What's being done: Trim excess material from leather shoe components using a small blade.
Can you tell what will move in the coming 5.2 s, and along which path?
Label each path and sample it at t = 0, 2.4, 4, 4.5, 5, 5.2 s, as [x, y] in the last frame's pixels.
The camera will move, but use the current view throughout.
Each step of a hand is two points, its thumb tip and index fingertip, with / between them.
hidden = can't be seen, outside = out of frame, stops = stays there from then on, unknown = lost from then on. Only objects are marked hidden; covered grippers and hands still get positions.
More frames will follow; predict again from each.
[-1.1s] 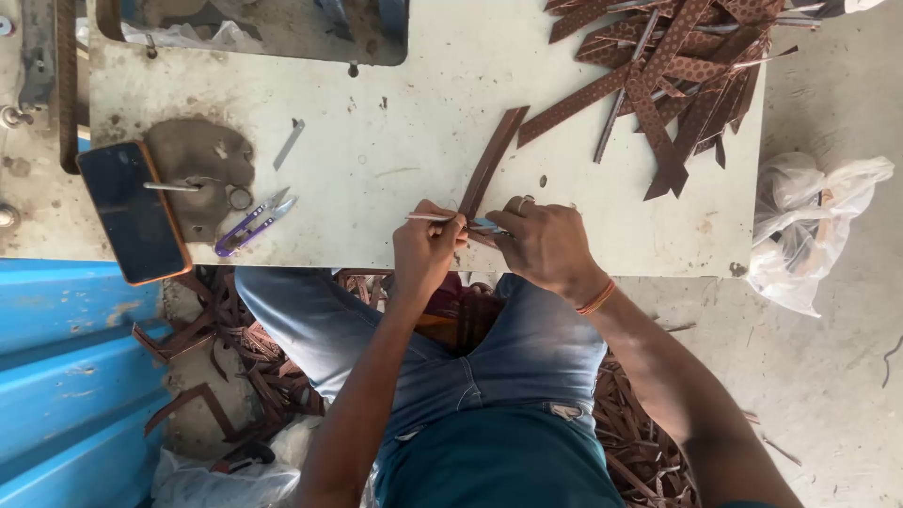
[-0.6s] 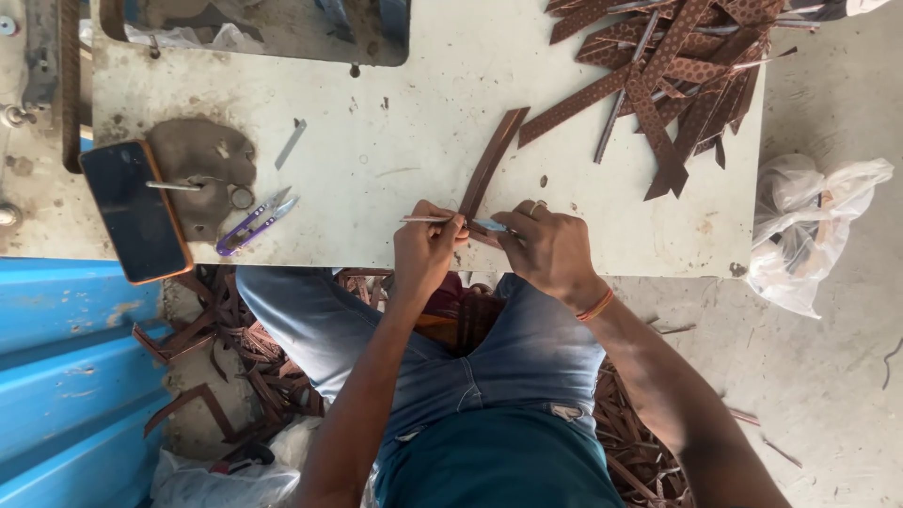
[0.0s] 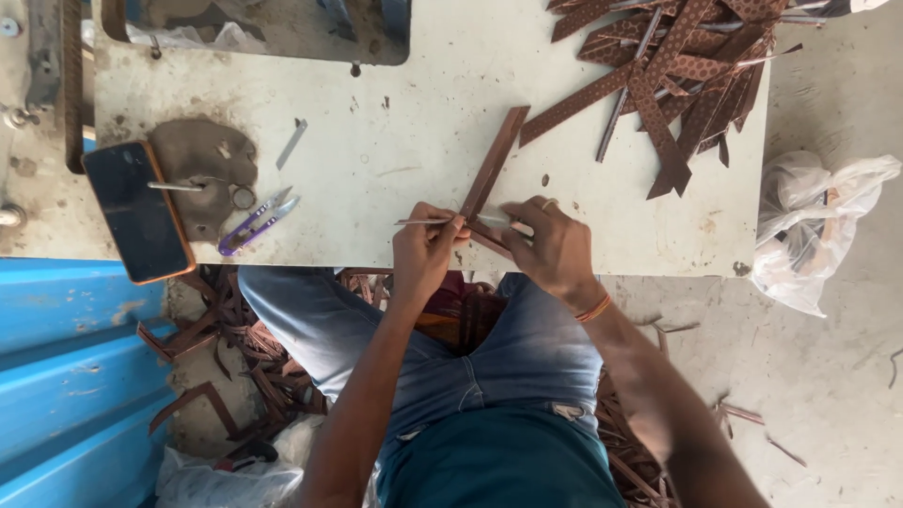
dark-handled thread snips: [505, 223] [484, 252] [480, 249] [488, 251] [484, 252] [480, 250]
V-shaped brown leather strap: [478, 190] [330, 348] stops
right hand: [499, 226]/[507, 210] [471, 253]/[466, 236] [484, 251]/[465, 231] [489, 248]/[471, 231] [487, 249]/[467, 231] [477, 248]/[462, 231]

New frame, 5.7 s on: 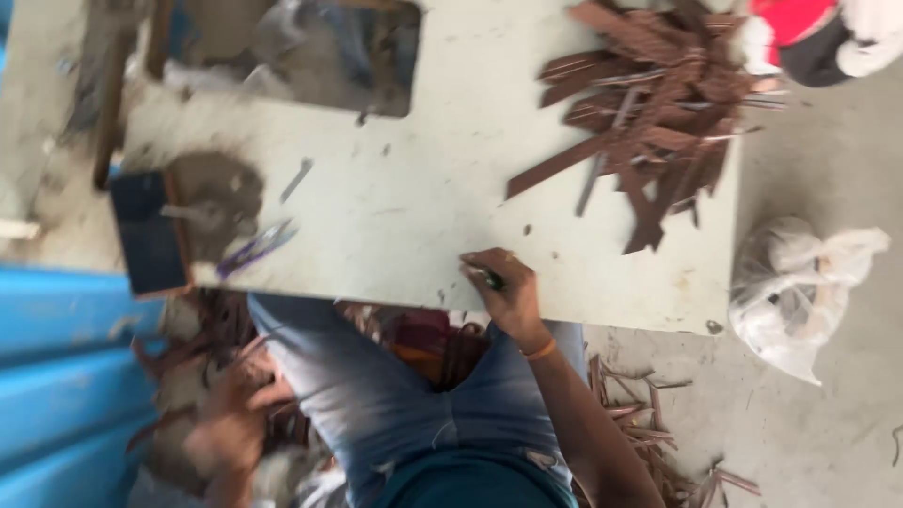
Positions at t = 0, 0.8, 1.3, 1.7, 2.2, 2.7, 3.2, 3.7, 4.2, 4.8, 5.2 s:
dark-handled thread snips: [485, 277] [565, 248] [557, 290] [560, 320] [515, 261] [504, 281] [520, 286] [525, 281] [519, 290] [527, 276] [501, 279]
V-shaped brown leather strap: [595, 144] [506, 246] [482, 269] [448, 269] [475, 241] [469, 240] [479, 232] [479, 239] [485, 235] [480, 246] [487, 246]
left hand: [265, 404]/[265, 377] [448, 322]/[442, 303] [439, 281]/[437, 258] [451, 290]/[454, 260] [471, 259]/[463, 233] [475, 264]/[470, 261] [497, 266]/[485, 249] [483, 272]/[471, 274] [485, 257]/[470, 261] [475, 269]/[467, 273] [478, 280]/[468, 279]
right hand: [483, 277]/[474, 261] [548, 266]/[541, 263] [527, 271]/[531, 267] [526, 307]/[520, 300] [498, 256]/[501, 255] [501, 280]/[507, 267] [508, 283]/[518, 273] [511, 279]/[517, 273] [512, 287]/[514, 275] [508, 282]/[520, 261] [508, 281]/[505, 270]

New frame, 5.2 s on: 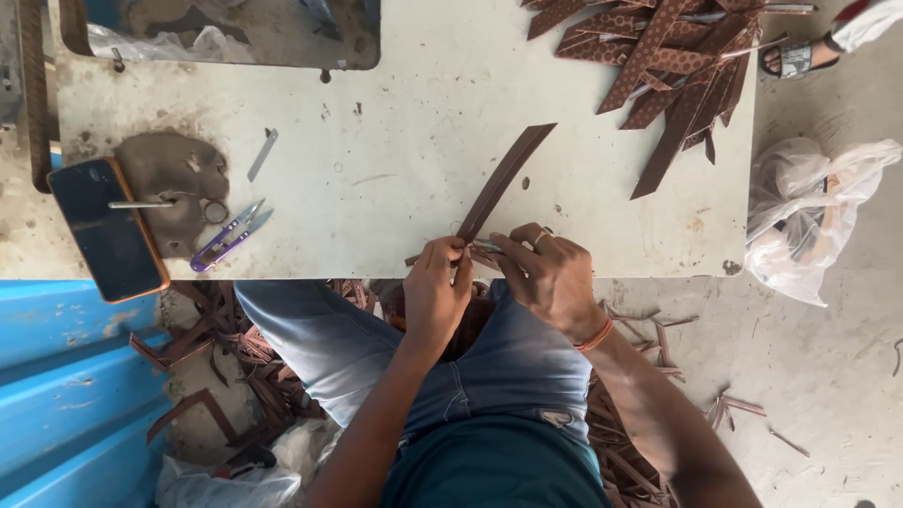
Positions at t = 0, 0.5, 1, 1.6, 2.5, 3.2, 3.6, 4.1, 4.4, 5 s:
dark-handled thread snips: [494, 250] [488, 250] [484, 246] [481, 246] [481, 241] [518, 230] [500, 247] [480, 250] [465, 248] [466, 247]
V-shaped brown leather strap: [476, 219] [474, 221] [466, 218] [467, 215] [468, 215] [420, 214] [459, 212] stops
left hand: [468, 254]/[458, 254] [468, 254]/[458, 254] [465, 252]/[452, 257] [466, 253]/[456, 256] [469, 256]/[455, 257] [409, 239]/[401, 242] [461, 238]/[454, 242] [444, 242]/[440, 235] stops
right hand: [502, 252]/[498, 240] [500, 252]/[495, 243] [496, 249]/[488, 238] [505, 246]/[487, 236] [501, 239]/[493, 235] [491, 235]/[516, 205] [479, 246]/[496, 220] [480, 252]/[481, 233] [475, 248]/[470, 239] [473, 248]/[471, 242]

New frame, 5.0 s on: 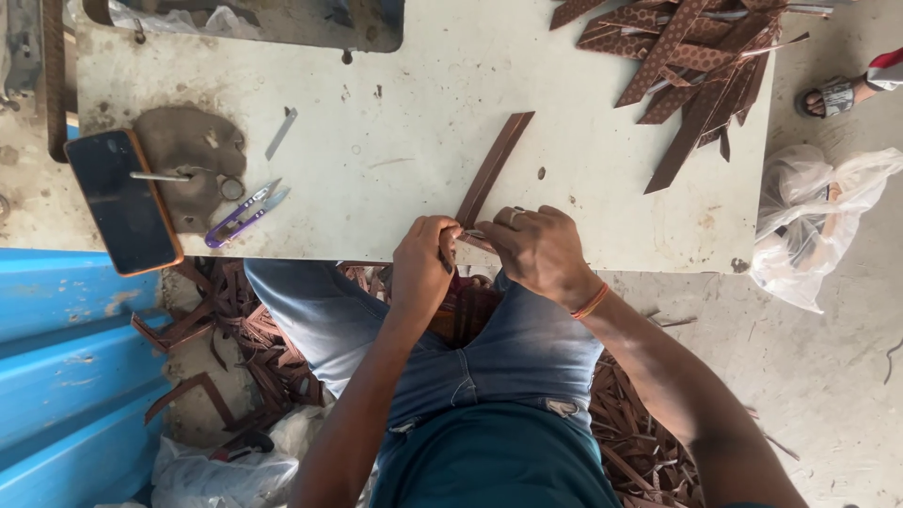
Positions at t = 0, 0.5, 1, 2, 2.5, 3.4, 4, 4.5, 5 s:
dark-handled thread snips: [478, 236] [476, 230] [473, 234] [503, 235] [495, 245] [474, 231] [526, 254] [545, 198] [722, 99]
V-shaped brown leather strap: [470, 205] [471, 202] [467, 202] [467, 204] [464, 204] [465, 206] [517, 212] [269, 377] hidden
pile of brown leather straps: [683, 49] [683, 49] [683, 49] [683, 49] [683, 49] [683, 49] [683, 49] [683, 49] [672, 33]
left hand: [457, 230]/[453, 225] [455, 230]/[453, 226] [449, 235]/[447, 227] [449, 233]/[446, 232] [431, 229]/[430, 231] [423, 229]/[426, 230] [352, 270]/[363, 270] [434, 283]/[433, 277] [451, 294]/[445, 288]
right hand: [486, 237]/[483, 230] [477, 232]/[478, 222] [479, 233]/[477, 227] [483, 233]/[484, 220] [476, 250]/[487, 215] [471, 238]/[477, 229] [520, 254]/[519, 246] [540, 199]/[529, 175] [673, 104]/[719, 78]

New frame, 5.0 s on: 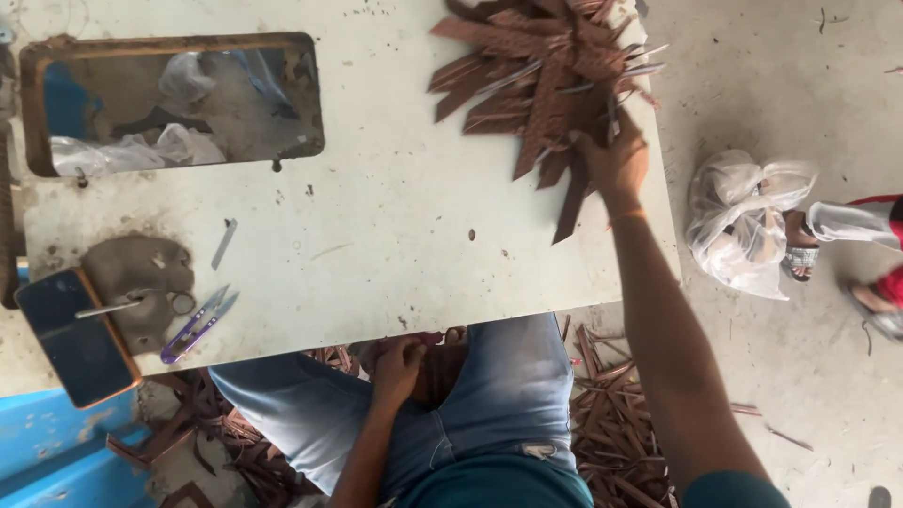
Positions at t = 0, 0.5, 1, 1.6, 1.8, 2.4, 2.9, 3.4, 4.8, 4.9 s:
dark-handled thread snips: [614, 124] [567, 153] [576, 146] [412, 319] [463, 298] [458, 268] [462, 282] [447, 289] [438, 292] [438, 292]
pile of brown leather straps: [550, 82] [496, 115] [489, 117] [483, 128] stops
left hand: [423, 347]/[417, 342] [426, 352]/[419, 346] [431, 368]/[425, 360] [357, 349]/[362, 339] [380, 309]/[377, 297] [426, 296]/[417, 283] [426, 284]/[422, 284] [421, 291]/[418, 290] [423, 298]/[414, 295] [422, 295]/[414, 297]
right hand: [573, 136]/[606, 107] [541, 168]/[573, 156] [544, 153]/[571, 145] [397, 323]/[390, 306] [437, 297]/[435, 281] [428, 278]/[438, 269] [455, 284]/[458, 269] [453, 295]/[454, 281] [450, 283]/[447, 285] [452, 289]/[450, 288]

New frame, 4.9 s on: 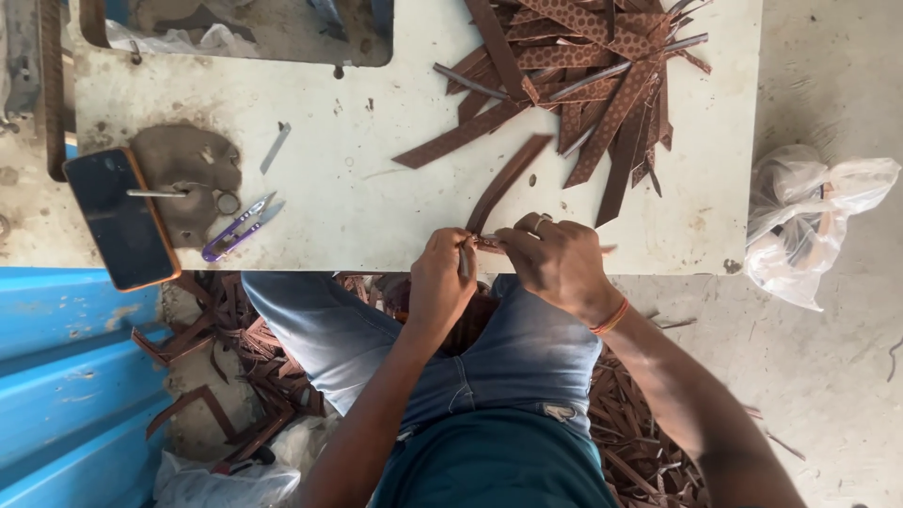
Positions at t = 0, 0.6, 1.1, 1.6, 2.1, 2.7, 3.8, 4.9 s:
dark-handled thread snips: [490, 241] [488, 240] [486, 237] [485, 237] [484, 238] [520, 237] [476, 240] [497, 238]
right hand: [505, 241]/[502, 240] [502, 241]/[497, 239] [496, 240]/[494, 233] [488, 242]/[491, 232] [496, 237]/[495, 231] [498, 237]/[516, 213] [489, 248]/[491, 238] [493, 241]/[504, 228]

